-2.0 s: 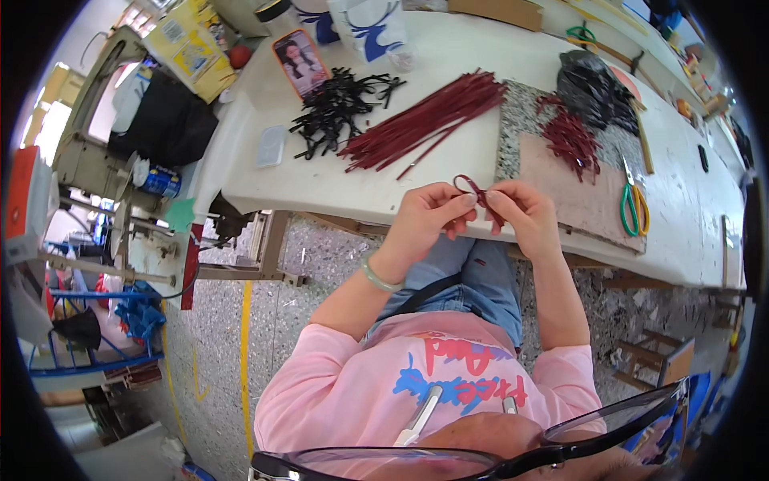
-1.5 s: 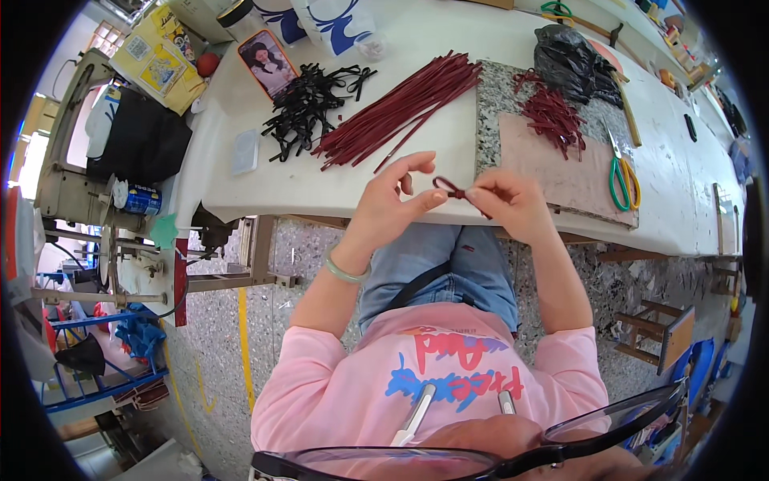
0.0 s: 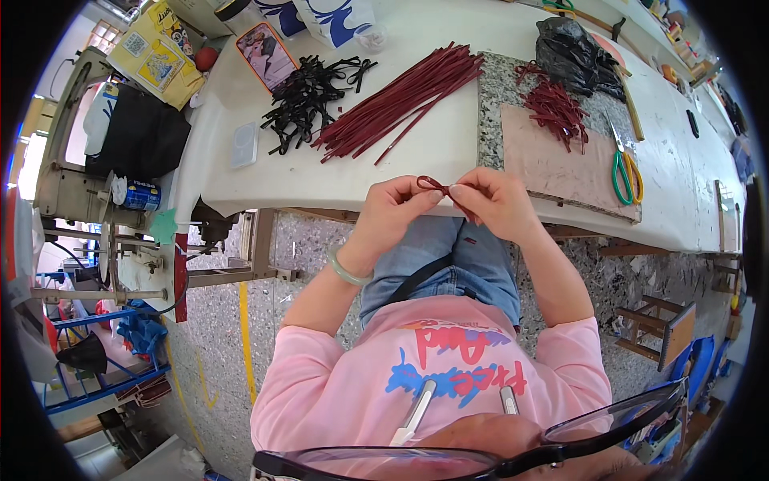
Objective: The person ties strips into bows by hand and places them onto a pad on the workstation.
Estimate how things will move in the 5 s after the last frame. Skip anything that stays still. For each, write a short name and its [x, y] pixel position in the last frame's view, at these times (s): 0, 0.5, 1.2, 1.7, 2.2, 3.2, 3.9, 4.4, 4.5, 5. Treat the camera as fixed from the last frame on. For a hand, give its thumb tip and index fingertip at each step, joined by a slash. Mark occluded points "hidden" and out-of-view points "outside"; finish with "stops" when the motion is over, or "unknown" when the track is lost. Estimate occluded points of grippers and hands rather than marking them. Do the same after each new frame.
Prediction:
dark red ribbon bow: [446, 190] [498, 159] [467, 182] [469, 212] [457, 180] [458, 174] [465, 180] [546, 108] hidden hidden
dark red ribbon strip: [411, 123] [411, 123] [411, 123] [411, 123] [411, 123] [411, 123] [411, 123] [414, 106] [417, 107] [447, 164]
left hand: [436, 195]/[439, 195] [395, 177]/[401, 169] [445, 177]/[450, 178] [438, 201]/[457, 202] [447, 184]/[454, 185] [464, 183]/[467, 178] [436, 170]/[448, 176] [432, 112]/[423, 108] [430, 109]/[422, 108] [439, 166]/[439, 159]
right hand: [458, 192]/[457, 195] [520, 159]/[513, 166] [485, 174]/[477, 178] [471, 221]/[475, 205] [487, 168]/[473, 163] [481, 189]/[478, 192] [497, 171]/[487, 178] [540, 124]/[548, 113] [514, 131]/[519, 117] [492, 171]/[488, 162]

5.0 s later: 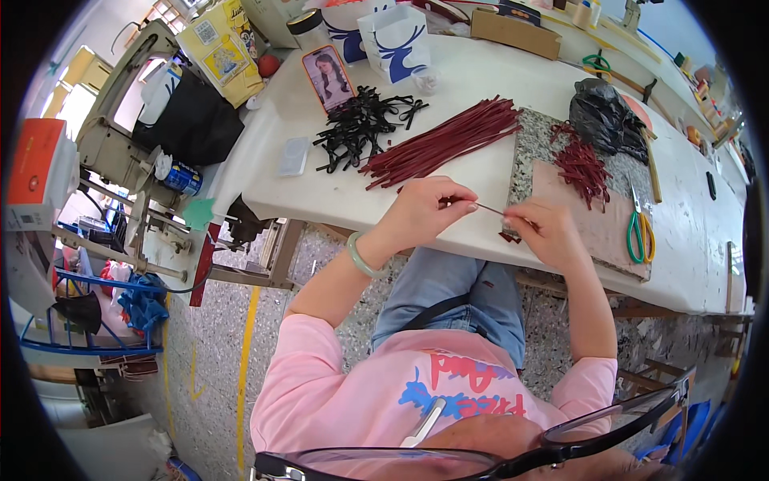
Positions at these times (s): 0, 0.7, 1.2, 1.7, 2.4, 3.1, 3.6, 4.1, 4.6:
dark red ribbon strip: [481, 206] [499, 209] [492, 213] [505, 256] [497, 224] [502, 213] [487, 238] [489, 217] [496, 222]
left hand: [473, 208]/[473, 202] [490, 226]/[492, 217] [485, 225]/[489, 221] [494, 260]/[496, 265] [482, 225]/[490, 223] [489, 228]/[492, 217] [493, 243]/[502, 239] [481, 217]/[488, 220] [484, 224]/[482, 234]
right hand: [518, 218]/[515, 209] [504, 230]/[501, 219] [503, 235]/[501, 237] [510, 245]/[507, 239] [508, 246]/[501, 238] [501, 224]/[504, 222] [500, 226]/[497, 219] [498, 224]/[492, 224] [506, 224]/[504, 226]

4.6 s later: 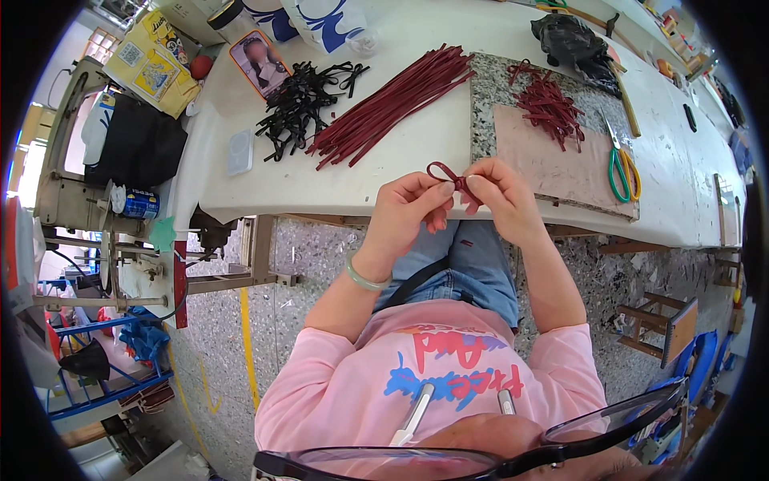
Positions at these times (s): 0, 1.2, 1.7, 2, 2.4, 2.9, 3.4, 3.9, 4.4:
dark red ribbon strip: [458, 183] [448, 206] [448, 198] [450, 205] [448, 217] [449, 196] [451, 194] [453, 191] [463, 209]
left hand: [447, 186]/[446, 197] [437, 208]/[445, 201] [440, 207]/[439, 204] [428, 199]/[436, 196] [422, 206]/[442, 202] [454, 206]/[458, 197] [461, 201]/[464, 196] [461, 198]/[464, 193] [442, 189]/[452, 203]
right hand: [472, 181]/[470, 184] [469, 200]/[464, 206] [464, 193]/[461, 205] [460, 208]/[456, 200] [456, 230]/[451, 210] [467, 209]/[463, 205] [476, 209]/[475, 213] [490, 212]/[485, 211] [486, 210]/[480, 194]

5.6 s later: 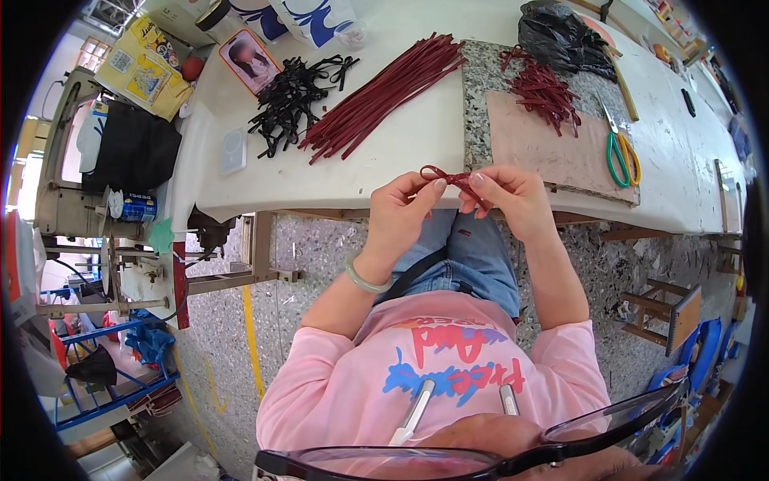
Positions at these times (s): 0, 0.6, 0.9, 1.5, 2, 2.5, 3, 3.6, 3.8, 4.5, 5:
dark red ribbon strip: [453, 179] [548, 97] hidden hidden hidden hidden hidden hidden hidden hidden hidden
dark red ribbon strip: hidden [399, 103] [407, 107] [473, 161] [451, 165] [445, 163] [468, 216] [452, 179] [450, 173] [451, 163] [448, 165]
left hand: [440, 186]/[443, 180] [410, 108]/[406, 98] [407, 107]/[404, 104] [462, 189]/[463, 187] [448, 179]/[449, 165] [442, 173]/[447, 164] [461, 228]/[465, 233] [443, 185]/[450, 177] [437, 179]/[445, 171] [440, 183]/[443, 174] [442, 187]/[454, 179]
right hand: [478, 177]/[467, 186] [546, 105]/[552, 96] [491, 126]/[491, 110] [498, 153]/[485, 154] [463, 187]/[458, 167] [465, 182]/[460, 182] [482, 207]/[476, 200] [473, 203]/[466, 197] [464, 201]/[458, 192] [452, 173]/[457, 160] [459, 169]/[463, 152]

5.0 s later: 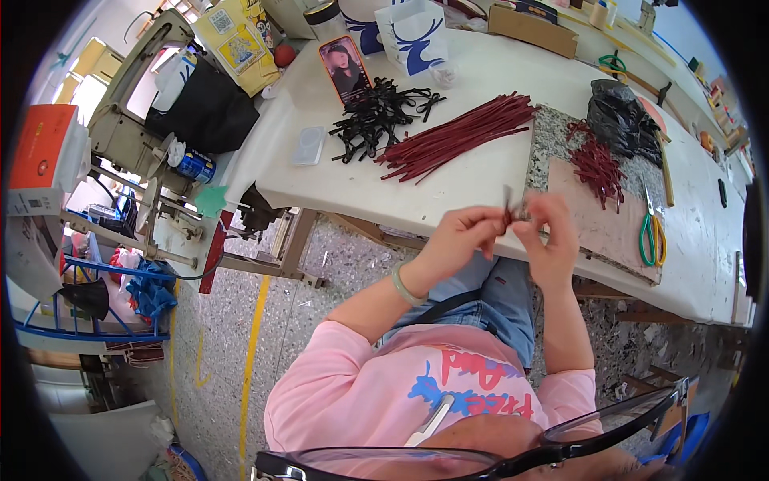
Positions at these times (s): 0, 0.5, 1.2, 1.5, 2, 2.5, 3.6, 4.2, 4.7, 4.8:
dark red ribbon strip: [511, 213] [490, 220] [503, 239] [491, 260] [487, 277] [491, 284] [488, 233] [490, 237] [492, 229] [492, 228]
left hand: [501, 230]/[511, 226] [495, 226]/[497, 231] [477, 227]/[484, 239] [487, 264]/[494, 250] [484, 284]/[480, 282] [481, 282]/[476, 280] [472, 226]/[476, 230] [470, 230]/[478, 229] [486, 230]/[487, 235] [486, 230]/[487, 234]
right hand: [521, 218]/[527, 204] [500, 236]/[504, 234] [519, 245]/[515, 248] [497, 267]/[500, 262] [495, 282]/[498, 280] [499, 276]/[496, 281] [504, 232]/[498, 241] [493, 250]/[493, 229] [515, 233]/[514, 215] [516, 233]/[516, 216]

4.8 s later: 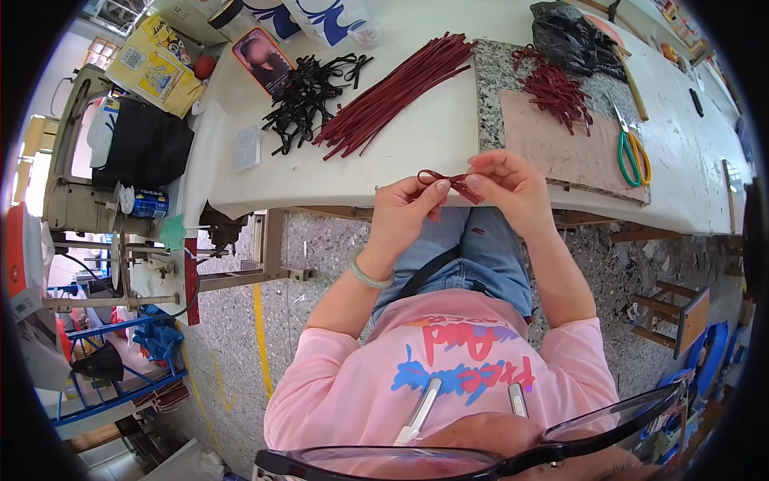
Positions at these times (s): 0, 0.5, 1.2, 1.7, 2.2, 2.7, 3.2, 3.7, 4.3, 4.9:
dark red ribbon strip: [449, 182] [451, 179] [448, 177] [451, 175] [576, 107] hidden hidden hidden hidden hidden
dark red ribbon strip: hidden hidden hidden hidden [407, 101] [410, 96] [430, 145] [479, 161] [458, 156] [468, 167]
left hand: [443, 185]/[446, 189] [443, 187]/[449, 184] [452, 185]/[456, 183] [452, 182]/[458, 178] [418, 110]/[417, 101] [419, 98]/[412, 96] [455, 136]/[453, 137] [474, 181]/[479, 178] [454, 165]/[459, 155] [461, 179]/[466, 180]
right hand: [476, 181]/[472, 163] [487, 171]/[478, 159] [469, 192]/[463, 191] [474, 193]/[471, 191] [576, 102]/[588, 94] [507, 130]/[507, 118] [478, 139]/[471, 122] [501, 143]/[491, 133] [477, 179]/[473, 172] [486, 177]/[481, 168]

